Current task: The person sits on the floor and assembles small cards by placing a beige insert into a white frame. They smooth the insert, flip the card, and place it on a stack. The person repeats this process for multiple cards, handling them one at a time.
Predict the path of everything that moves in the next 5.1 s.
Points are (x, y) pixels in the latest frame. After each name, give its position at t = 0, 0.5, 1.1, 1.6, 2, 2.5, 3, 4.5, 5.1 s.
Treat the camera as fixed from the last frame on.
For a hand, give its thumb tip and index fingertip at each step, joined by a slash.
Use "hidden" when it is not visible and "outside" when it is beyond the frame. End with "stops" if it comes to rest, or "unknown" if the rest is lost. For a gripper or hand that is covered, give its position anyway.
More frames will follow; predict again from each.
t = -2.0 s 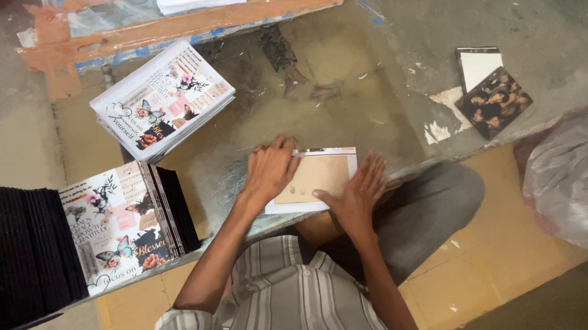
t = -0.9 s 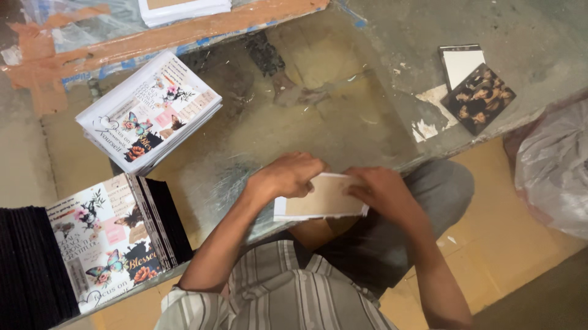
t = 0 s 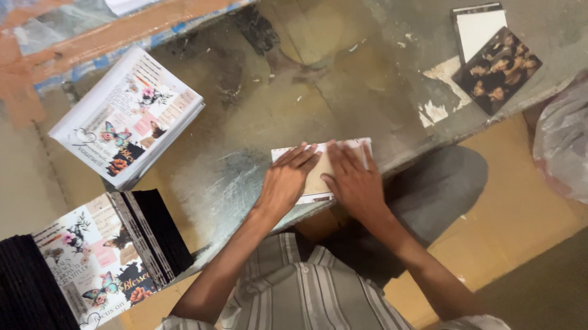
butterfly-print card with beige insert: (322, 171) (306, 179) (310, 184) (313, 196) (307, 188) (308, 192) (318, 199) stops
left hand: (299, 171)/(316, 154) (290, 202)/(276, 165) (300, 168)/(280, 185) (298, 150)/(310, 163) (282, 137)/(294, 155) (297, 150)/(300, 149) (291, 168)/(293, 140) (312, 96)/(320, 64) (321, 147)/(306, 139)
right hand: (324, 176)/(333, 145) (313, 186)/(330, 146) (312, 213)/(359, 156) (332, 172)/(346, 139) (345, 141)/(333, 152) (332, 149)/(330, 149) (332, 158)/(329, 153) (308, 186)/(346, 139) (311, 210)/(337, 137)

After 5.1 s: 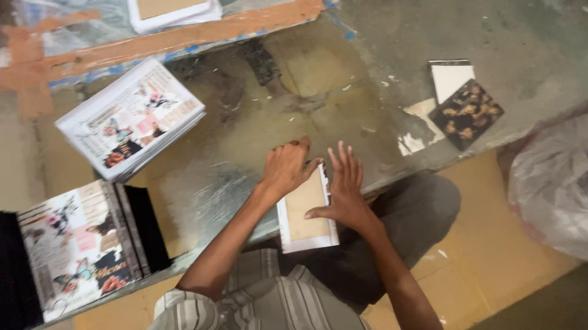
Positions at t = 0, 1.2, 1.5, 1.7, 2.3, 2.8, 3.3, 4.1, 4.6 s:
butterfly-print card with beige insert: (306, 208) (309, 195) (308, 195) (304, 195) (302, 196) (299, 202) (299, 194) (296, 201) (294, 184)
left hand: (317, 159)/(303, 150) (285, 152)/(295, 160) (281, 150)/(291, 164) (285, 151)/(291, 164) (276, 161)/(285, 152) (287, 187)/(291, 166) (250, 84)/(249, 69) (334, 141)/(341, 127) (274, 181)/(277, 170)
right hand: (303, 217)/(332, 150) (343, 152)/(330, 163) (338, 152)/(327, 162) (326, 160)/(323, 161) (317, 163)/(318, 152) (307, 199)/(308, 158) (307, 190)/(307, 163) (303, 196)/(344, 150) (310, 206)/(337, 154)

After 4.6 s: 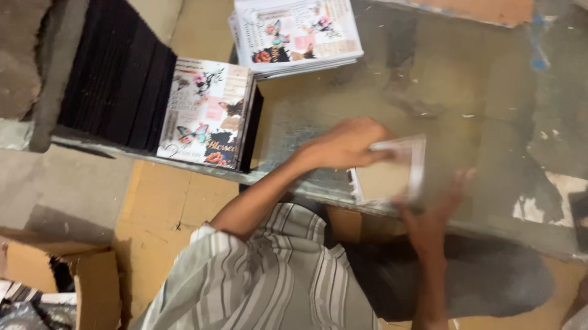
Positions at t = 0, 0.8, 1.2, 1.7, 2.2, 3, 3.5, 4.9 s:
butterfly-print card with beige insert: (388, 171) (215, 102) (207, 102) stops
butterfly-print card with beige insert: (296, 29) (296, 29) (305, 15) (303, 9) (406, 181) (409, 181) (402, 171) (401, 201)
left hand: (390, 157)/(396, 149) (250, 125)/(222, 95) (338, 50)/(340, 36) (352, 18)/(347, 13) (397, 136)/(404, 96) (401, 154)/(428, 149) (396, 149)/(415, 150) (423, 173)/(470, 147)
right hand: (394, 201)/(459, 173) (408, 193)/(449, 167) (409, 187)/(447, 166) (417, 186)/(448, 168) (402, 206)/(412, 186) (441, 177)/(451, 160) (432, 171)/(435, 170) (428, 212)/(433, 207)

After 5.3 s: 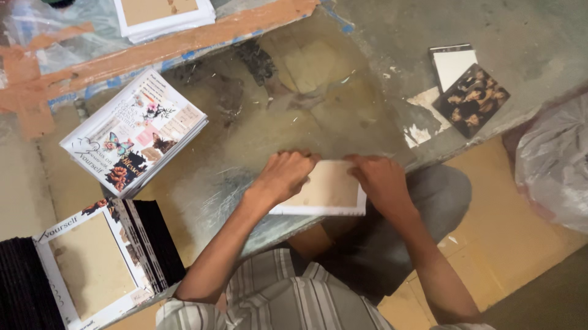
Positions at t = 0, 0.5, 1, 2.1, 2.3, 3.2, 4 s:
butterfly-print card with beige insert: (321, 187) (316, 178) (317, 183) (328, 176) (321, 178) (331, 188) (323, 195)
left hand: (304, 176)/(314, 160) (294, 180)/(311, 158) (264, 172)/(257, 163) (312, 149)/(320, 164) (301, 136)/(316, 151) (308, 139)/(310, 160) (297, 159)/(302, 150)
right hand: (350, 172)/(348, 159) (329, 174)/(327, 159) (334, 193)/(369, 164) (349, 165)/(343, 155) (351, 149)/(339, 160) (351, 145)/(345, 144) (337, 160)/(341, 147)

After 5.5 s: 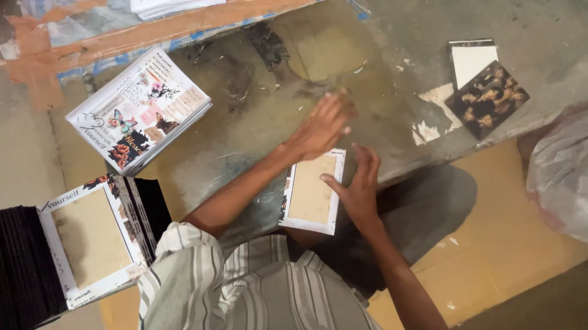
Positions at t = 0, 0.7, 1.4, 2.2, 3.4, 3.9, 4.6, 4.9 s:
butterfly-print card with beige insert: (312, 190) (306, 181) (337, 172) (322, 175) (309, 182) (307, 176) stops
left hand: (349, 126)/(357, 109) (340, 128)/(328, 113) (316, 150)/(310, 146) (304, 134)/(316, 150) (304, 163)/(307, 152) (321, 59)/(323, 40) (369, 135)/(386, 126) (337, 102)/(345, 89)
right hand: (321, 177)/(356, 143) (310, 201)/(355, 147) (351, 164)/(351, 154) (365, 143)/(351, 150) (315, 178)/(323, 138) (317, 172)/(323, 147) (313, 177)/(370, 142) (310, 182)/(368, 149)

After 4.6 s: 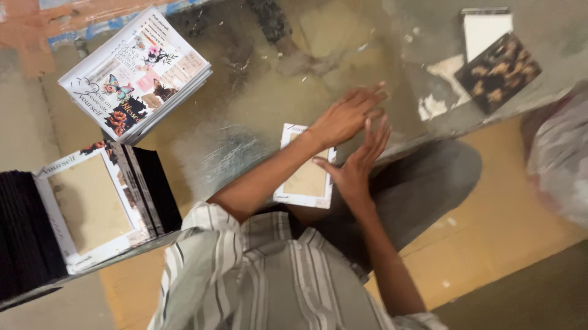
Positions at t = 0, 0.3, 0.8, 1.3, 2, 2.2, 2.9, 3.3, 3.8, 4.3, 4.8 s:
butterfly-print card with beige insert: (306, 167) (305, 164) (324, 151) (205, 131) (129, 210) (117, 223) (111, 219) stops
butterfly-print card with beige insert: (134, 73) (134, 73) (134, 73) (134, 73) (134, 73) (134, 73) (160, 99) (163, 88) (152, 87) (145, 78) (142, 80)
left hand: (369, 117)/(386, 107) (336, 84)/(344, 70) (340, 117)/(324, 102) (173, 220)/(160, 208) (169, 251)/(132, 255) (159, 267)/(124, 270) (230, 89)/(214, 73) (228, 75)/(228, 75) (218, 80)/(207, 71) (204, 69)/(202, 68) (199, 71)/(195, 69)
right hand: (314, 162)/(370, 123) (310, 166)/(368, 131) (319, 168)/(376, 135) (343, 165)/(394, 141) (344, 177)/(368, 148) (356, 169)/(378, 142) (355, 164)/(376, 137) (356, 164)/(377, 138) (345, 158)/(365, 131) (340, 152)/(356, 129) (311, 140)/(319, 115)

